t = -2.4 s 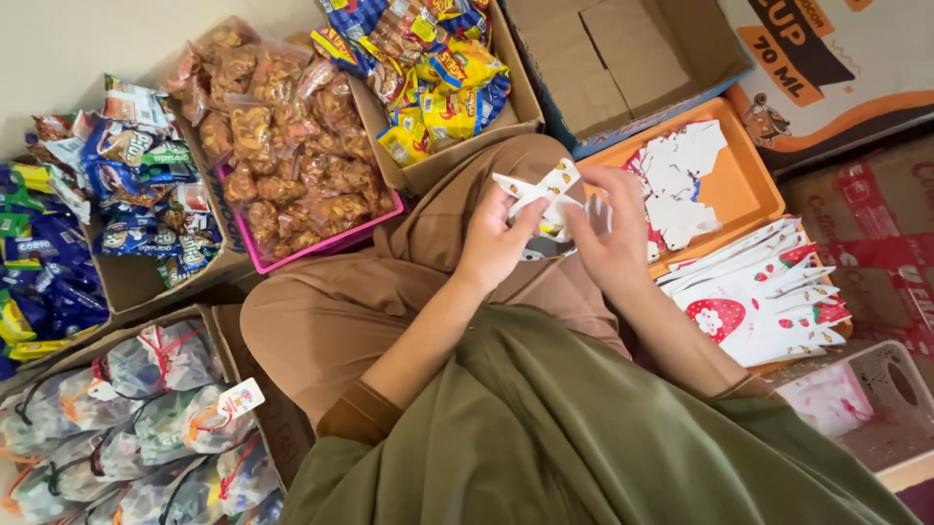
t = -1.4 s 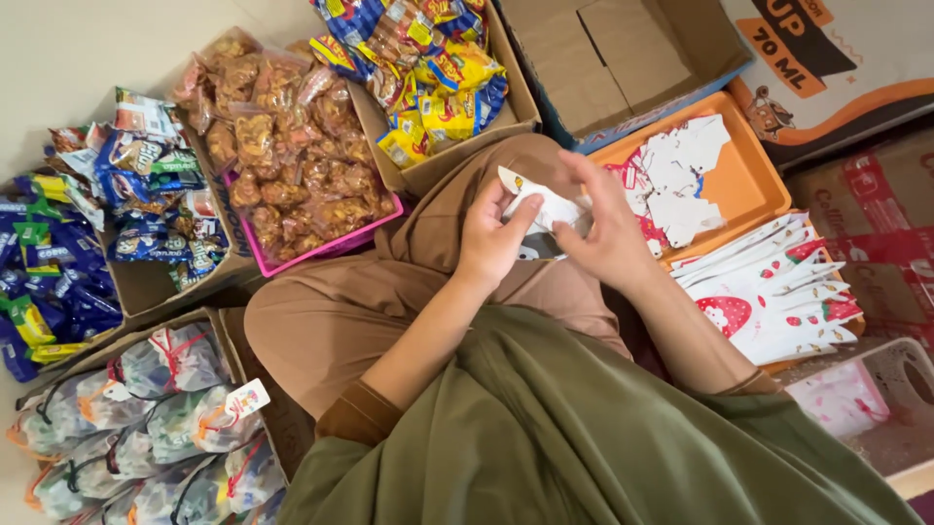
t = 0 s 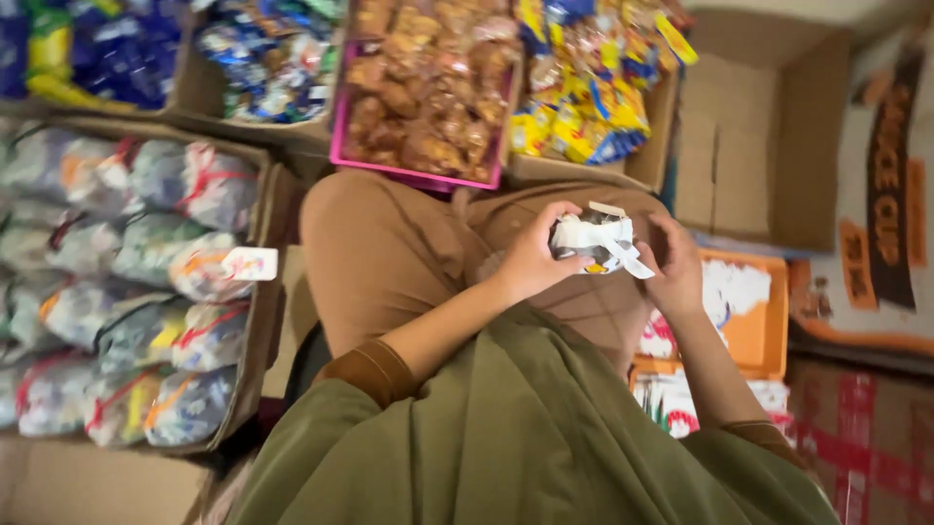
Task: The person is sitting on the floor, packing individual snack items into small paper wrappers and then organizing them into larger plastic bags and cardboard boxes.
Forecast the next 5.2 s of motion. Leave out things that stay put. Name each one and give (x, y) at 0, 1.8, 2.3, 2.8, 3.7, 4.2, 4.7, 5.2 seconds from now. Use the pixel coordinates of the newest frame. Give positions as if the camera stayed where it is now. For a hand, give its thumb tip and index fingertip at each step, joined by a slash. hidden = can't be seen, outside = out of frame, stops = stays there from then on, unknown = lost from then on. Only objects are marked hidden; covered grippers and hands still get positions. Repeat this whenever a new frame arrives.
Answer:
white pouch with brown print: (594, 244) outside outside outside hidden hidden hidden hidden
white strawberry-print pouch: (692, 413) (692, 413) (692, 413) (692, 413) (692, 413) (692, 413) (702, 455) (668, 425)
left hand: (594, 266)/(578, 211) outside outside outside (367, 174)/(341, 171) (375, 170)/(356, 161) (371, 170)/(344, 171) (363, 179)/(343, 179)

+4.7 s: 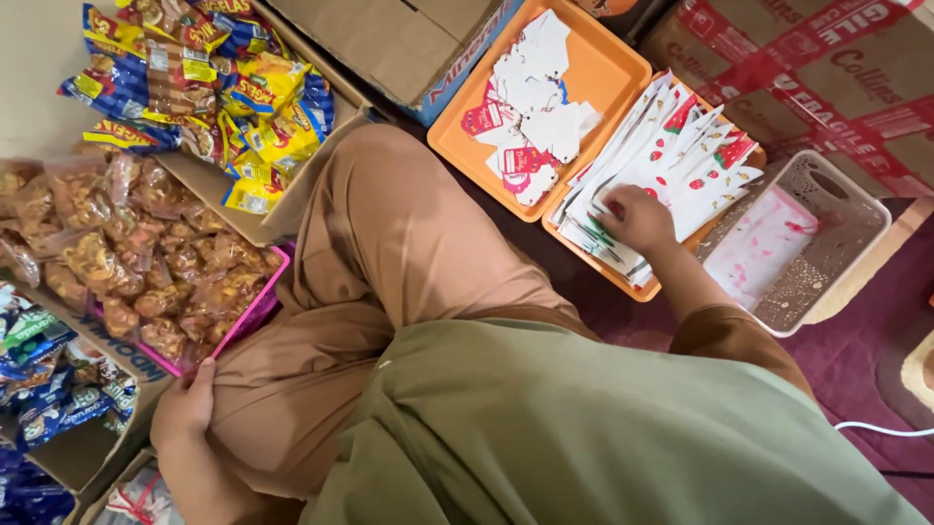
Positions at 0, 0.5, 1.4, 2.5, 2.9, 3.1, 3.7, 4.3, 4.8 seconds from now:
white strawberry-print pouch: (671, 182) (627, 195) (258, 329) (270, 365) (253, 362) (269, 353) (239, 363) (239, 331) (246, 373)
left hand: (207, 361)/(203, 380) (201, 380)/(202, 391) (239, 363)/(210, 341) (249, 366)/(203, 372) (224, 390)/(180, 377) (217, 380)/(209, 377) (186, 387)/(217, 383) (261, 402)/(165, 458) (201, 393)/(161, 402)
right hand: (604, 218)/(608, 205) (599, 186)/(602, 182) (251, 337)/(211, 261) (230, 390)/(213, 367) (243, 355)/(220, 348) (233, 342)/(228, 341) (210, 370)/(185, 356) (232, 328)/(180, 307) (227, 377)/(174, 373)

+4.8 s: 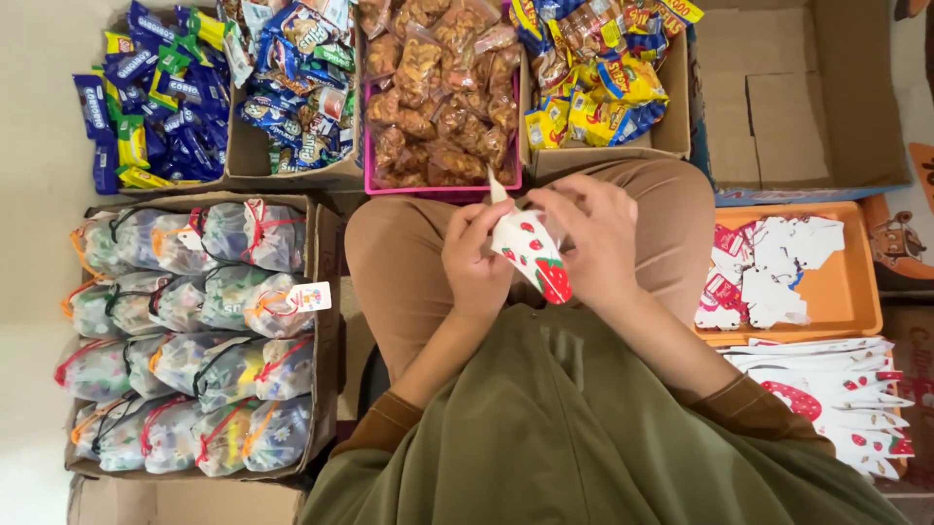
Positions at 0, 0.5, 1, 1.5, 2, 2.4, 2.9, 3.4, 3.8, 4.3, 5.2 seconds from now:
white strawberry-print pouch: (525, 241) (517, 256) (516, 244) (515, 224) (494, 209) (506, 206) (538, 206) (546, 228) (539, 216) (507, 221) (481, 215)
left hand: (517, 224)/(508, 204) (506, 234)/(494, 217) (491, 221)/(458, 196) (500, 222)/(490, 209) (517, 237)/(507, 223) (530, 248)/(520, 230) (459, 229)/(439, 193) (497, 241)/(488, 211) (486, 242)/(484, 239) (544, 240)/(505, 203) (456, 231)/(443, 211)
right hand: (533, 233)/(531, 197) (538, 227)/(525, 218) (544, 202)/(540, 201) (548, 215)/(534, 217) (533, 227)/(541, 203) (542, 194)/(530, 178) (517, 231)/(546, 161) (523, 227)/(540, 179) (525, 222)/(532, 190) (538, 224)/(543, 218) (511, 207)/(495, 194)

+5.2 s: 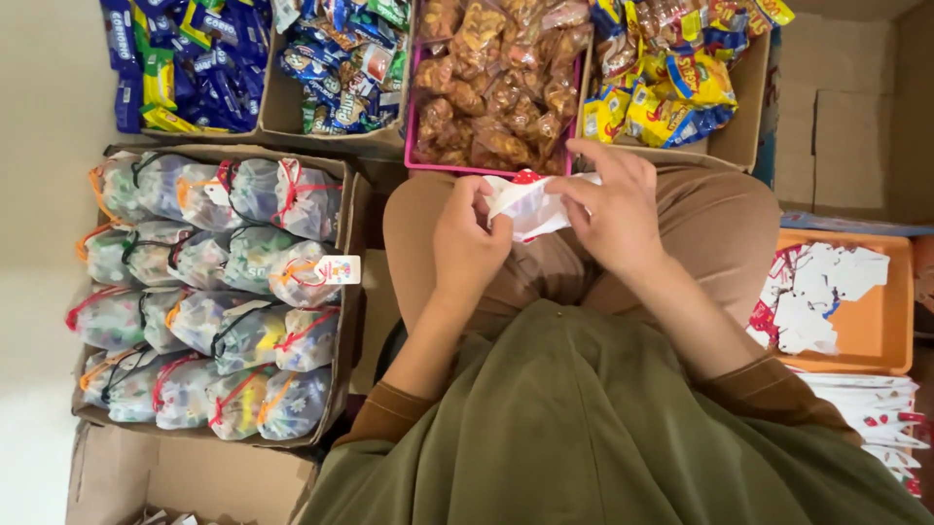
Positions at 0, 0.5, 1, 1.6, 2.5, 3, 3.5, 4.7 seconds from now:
white strawberry-print pouch: (531, 206) (511, 198) (492, 190) (486, 139) (475, 125) (474, 135) (465, 261) (449, 257)
clear packet of brown crackers: (477, 36) (477, 36) (477, 36) (477, 36) (471, 4) (541, 102) (460, 232) (453, 262)
left hand: (503, 219)/(491, 196) (484, 208)/(472, 207) (488, 216)/(479, 211) (447, 135)/(444, 124) (448, 124)/(445, 113) (448, 129)/(442, 123) (429, 226)/(427, 225) (426, 239)/(417, 243)
right hand: (564, 202)/(551, 186) (538, 196)/(538, 160) (509, 199)/(515, 201) (538, 116)/(532, 102) (488, 62)/(484, 30) (532, 130)/(582, 78) (475, 258)/(504, 220) (481, 251)/(454, 247)

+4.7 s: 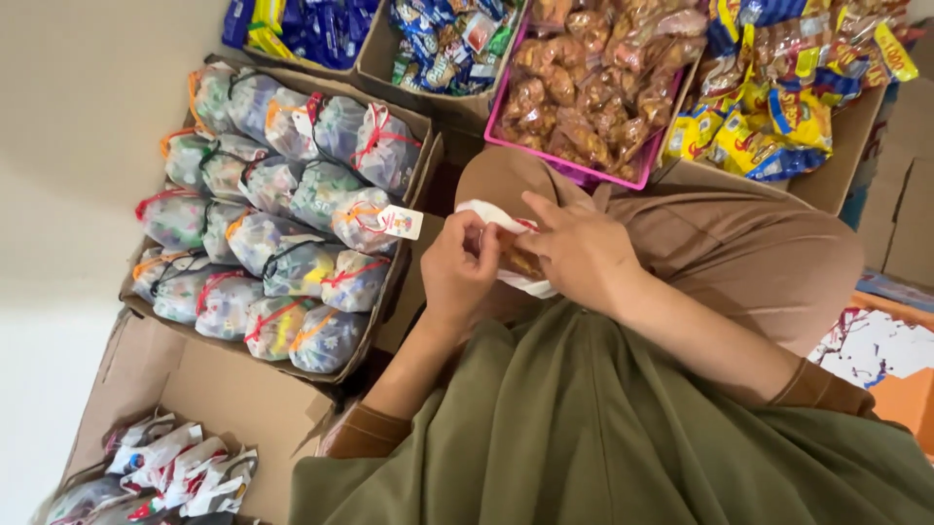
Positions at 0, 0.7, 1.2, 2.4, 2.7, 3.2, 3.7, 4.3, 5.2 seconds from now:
white strawberry-print pouch: (511, 251) (509, 243) (518, 194) (556, 110) (543, 105) (540, 120) (539, 138) (548, 159) (539, 98)
clear packet of brown crackers: (518, 257) (526, 255) (513, 204) (552, 70) (544, 73) hidden hidden hidden (531, 86)
green and white snack packet: hidden hidden hidden outside outside (528, 108) (520, 141) (510, 149) (512, 104)
left hand: (494, 228)/(484, 230) (500, 250)/(500, 255) (494, 199)/(475, 173) outside (450, 48)/(452, 17) (516, 158)/(511, 136) (507, 166)/(508, 158) (516, 162)/(508, 125) (512, 98)/(478, 65)
right hand: (541, 253)/(516, 242) (536, 227)/(533, 226) (530, 180)/(529, 145) (580, 92)/(558, 80) (578, 89)/(553, 78) (576, 123)/(545, 116) (621, 123)/(585, 122) (564, 170)/(563, 156) (558, 83)/(529, 92)

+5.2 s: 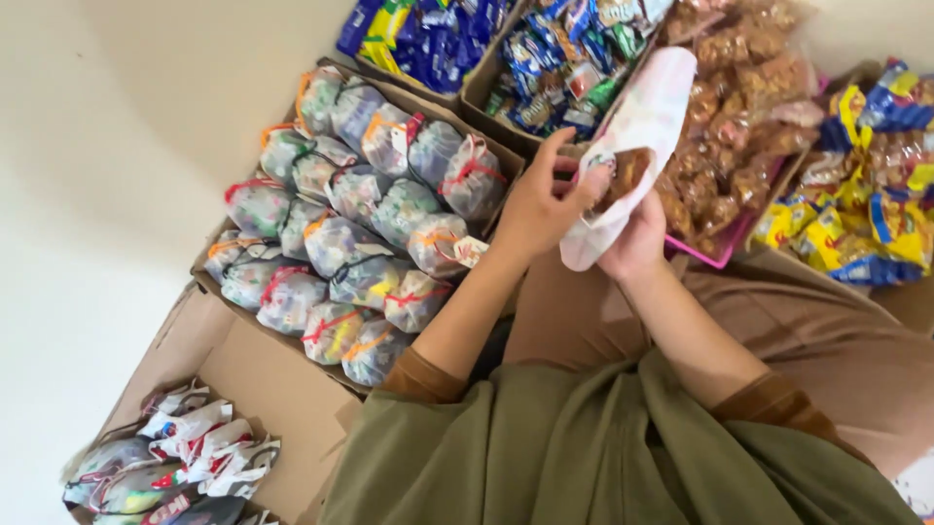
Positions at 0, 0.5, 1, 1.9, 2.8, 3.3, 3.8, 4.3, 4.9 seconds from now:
white strawberry-print pouch: (625, 178) (618, 156) (604, 154) (612, 196) (925, 441) outside (857, 438) (852, 404) (888, 412)
clear packet of brown crackers: (628, 174) (622, 158) (608, 161) hidden hidden hidden hidden hidden hidden
green and white snack packet: (595, 178) (595, 162) (583, 161) hidden hidden hidden hidden hidden hidden
dark blue cookie packet: hidden hidden outside (598, 195) (908, 433) (915, 483) (859, 446) (844, 408) (870, 408)
left hand: (600, 176)/(568, 132) (476, 47)/(460, 41) (473, 20)/(465, 9) (599, 245)/(598, 225) (847, 435)/(876, 425) (857, 450)/(915, 462) (819, 414)/(836, 359) outside outside
right hand: (648, 167)/(614, 168) (637, 149)/(600, 148) (622, 156)/(596, 136) (642, 197)/(595, 200) outside outside (829, 477)/(921, 434) (816, 423)/(900, 420) (839, 412)/(929, 428)

